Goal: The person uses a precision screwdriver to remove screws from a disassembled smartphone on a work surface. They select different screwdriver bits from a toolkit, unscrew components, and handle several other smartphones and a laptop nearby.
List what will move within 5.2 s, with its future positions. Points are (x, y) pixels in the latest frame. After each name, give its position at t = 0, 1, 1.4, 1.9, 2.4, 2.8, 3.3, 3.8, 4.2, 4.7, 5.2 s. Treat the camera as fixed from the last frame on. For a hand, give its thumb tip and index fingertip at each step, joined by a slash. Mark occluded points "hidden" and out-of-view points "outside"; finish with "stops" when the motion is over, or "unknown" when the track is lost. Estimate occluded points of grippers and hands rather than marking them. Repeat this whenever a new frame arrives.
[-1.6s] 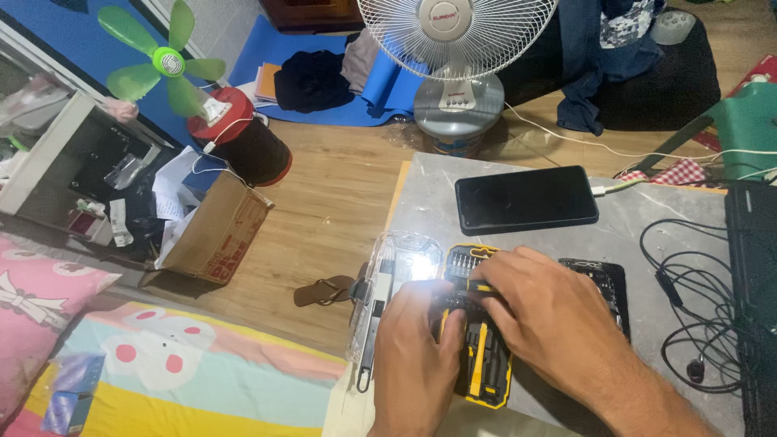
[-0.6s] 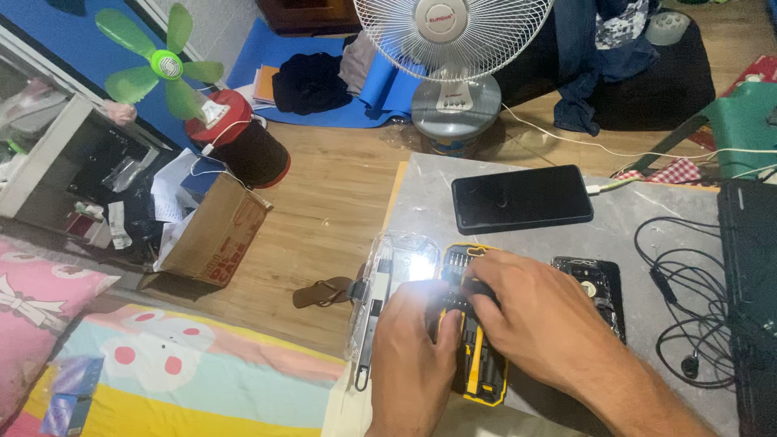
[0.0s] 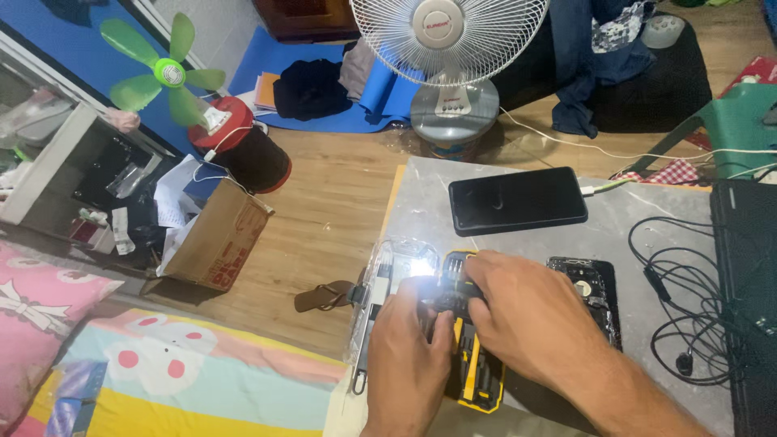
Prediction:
black and yellow precision screwdriver: hidden (499, 323) (498, 319) (518, 292) (655, 312) (662, 308) (660, 314) (734, 309) (738, 294) (682, 272) (633, 261)
small silver screwdriver bit: hidden hidden hidden (466, 286) (519, 298) (551, 304) (568, 309) (589, 295) (624, 292) (605, 285) (573, 276)
left hand: (447, 313)/(429, 297) (437, 298)/(438, 295) (434, 308)/(437, 292) (448, 278)/(453, 277) (501, 295)/(504, 294) (530, 302)/(536, 302) (555, 310)/(553, 306) (585, 351)/(570, 315) (591, 407)/(587, 364) (582, 399)/(570, 354) (592, 398)/(566, 356)
right hand: (476, 305)/(476, 284) (509, 333)/(476, 267) (500, 334)/(477, 262) (499, 300)/(492, 282) (665, 256)/(613, 283) (705, 273)/(645, 292) (689, 281)/(636, 299) (704, 306)/(698, 282) (723, 294)/(715, 278) (654, 283)/(662, 245) (618, 274)/(630, 238)

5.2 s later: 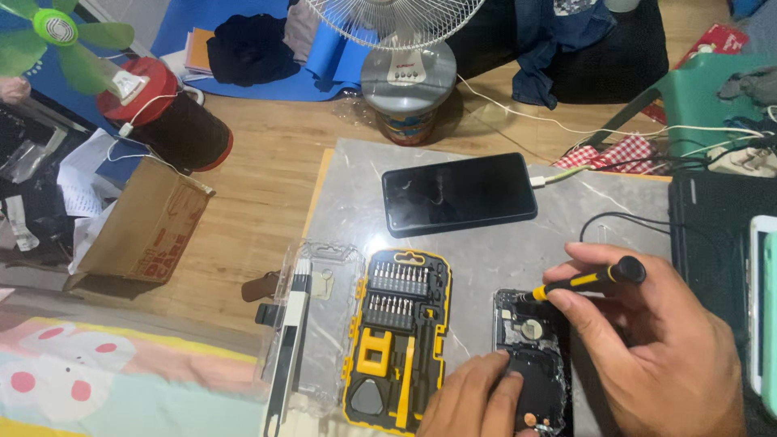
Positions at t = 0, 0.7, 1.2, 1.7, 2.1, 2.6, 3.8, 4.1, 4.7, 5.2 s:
black and yellow precision screwdriver: (583, 282) (567, 282) (576, 282) (547, 288) (560, 287) (555, 291) (627, 412) (614, 436) outside outside
small silver screwdriver bit: (516, 297) hidden hidden hidden (493, 309) (489, 308) outside outside outside hidden
left hand: (535, 428)/(510, 379) (531, 412)/(507, 379) outside/(510, 381) outside/(506, 387) outside/(503, 388) outside/(504, 382) outside/(509, 430) outside/(487, 433) outside/(485, 430) outside/(490, 420)
right hand: (566, 297)/(581, 253) (553, 297)/(560, 257) (567, 300)/(575, 242) (536, 304)/(559, 238) (565, 291)/(605, 238) (560, 300)/(594, 248) (632, 410)/(655, 376) (617, 434)/(643, 402) outside/(610, 410) outside/(562, 430)

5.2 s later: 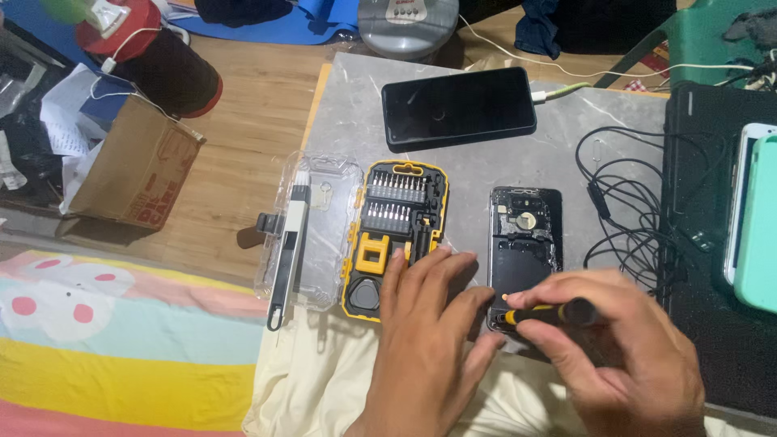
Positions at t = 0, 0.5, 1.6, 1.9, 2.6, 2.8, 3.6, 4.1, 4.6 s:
black and yellow precision screwdriver: (544, 314) (525, 314) (531, 321) (527, 325) (528, 329) (527, 329) (643, 264) (634, 263) (617, 267)
left hand: (498, 344)/(486, 293) (501, 339)/(504, 306) (504, 337)/(505, 304) (502, 337)/(503, 307) (500, 340)/(500, 310) (501, 340)/(502, 311) (571, 325)/(555, 288) (550, 298)/(541, 287) (539, 293)/(532, 289)
right hand: (530, 328)/(552, 292) (505, 339)/(548, 293) (553, 348)/(579, 321) (526, 356)/(554, 325) (536, 355)/(560, 323) (541, 359)/(555, 325) (700, 252)/(735, 217) (685, 254)/(719, 217) (618, 264)/(615, 245)

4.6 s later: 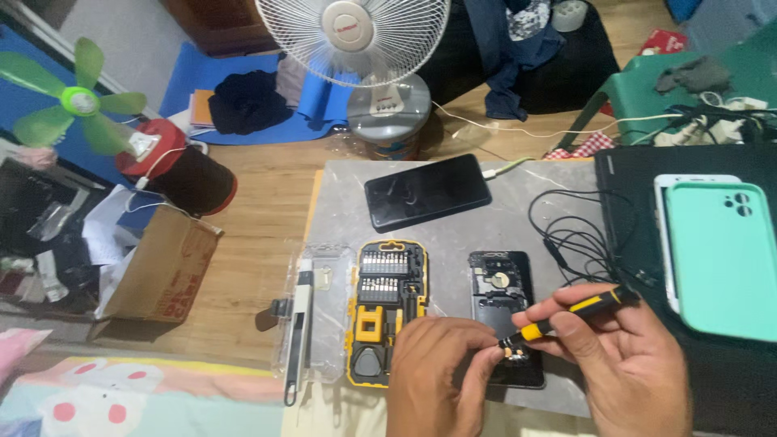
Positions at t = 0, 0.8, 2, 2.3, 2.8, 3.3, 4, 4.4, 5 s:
black and yellow precision screwdriver: (565, 317) (607, 275) (409, 295) (397, 296) (396, 336) (398, 335) (396, 341) (401, 338) (400, 335)
small silver screwdriver bit: (498, 345) (456, 325) hidden hidden hidden hidden hidden hidden hidden
left hand: (495, 350)/(488, 347) (451, 334)/(440, 329) (380, 315)/(365, 278) (368, 307)/(355, 281) (345, 308)/(344, 296) (355, 310)/(352, 297) (364, 308)/(360, 296) (369, 304)/(365, 294) (367, 301)/(363, 291)
right hand: (563, 314)/(562, 296) (601, 268)/(595, 256) (407, 322)/(409, 294) (395, 321)/(397, 287) (417, 387)/(390, 372) (418, 391)/(393, 369) (411, 385)/(394, 360) (415, 377)/(409, 356) (414, 365)/(404, 339)

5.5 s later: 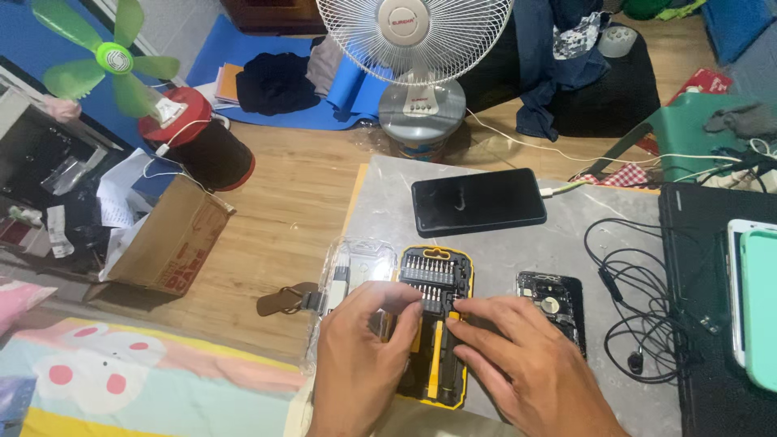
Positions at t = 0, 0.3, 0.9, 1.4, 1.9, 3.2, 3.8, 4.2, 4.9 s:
left hand: (412, 308)/(408, 294) (423, 312)/(419, 302) (402, 294)/(392, 280) (412, 298)/(398, 284) (407, 311)/(395, 301) (410, 311)/(374, 253) (398, 305)/(375, 250) (394, 305)/(374, 252) (398, 304)/(392, 267)
right hand: (467, 358)/(460, 328) (452, 350)/(456, 305) (475, 311)/(479, 286) (476, 314)/(482, 290) (464, 303)/(458, 276) (411, 296)/(398, 282) (408, 300)/(400, 288) (406, 301)/(406, 290) (439, 299)/(424, 266)

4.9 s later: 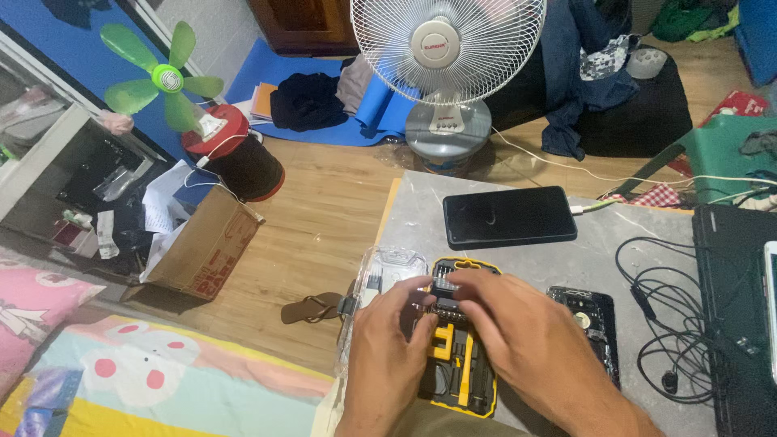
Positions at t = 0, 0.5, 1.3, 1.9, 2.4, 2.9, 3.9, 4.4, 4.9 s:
left hand: (433, 315)/(427, 279) (429, 318)/(430, 288) (439, 323)/(441, 295) (448, 323)/(448, 297) (466, 340)/(467, 308) (462, 352)/(465, 320) (549, 340)/(551, 305) (552, 258)/(560, 194) (510, 254)/(507, 204)
right hand: (474, 312)/(460, 279) (501, 347)/(495, 310) (492, 355)/(483, 312) (517, 368)/(510, 320) (601, 390)/(598, 334) (620, 399)/(617, 363) (658, 386)/(657, 365) (645, 254)/(647, 229) (588, 230)/(594, 214)

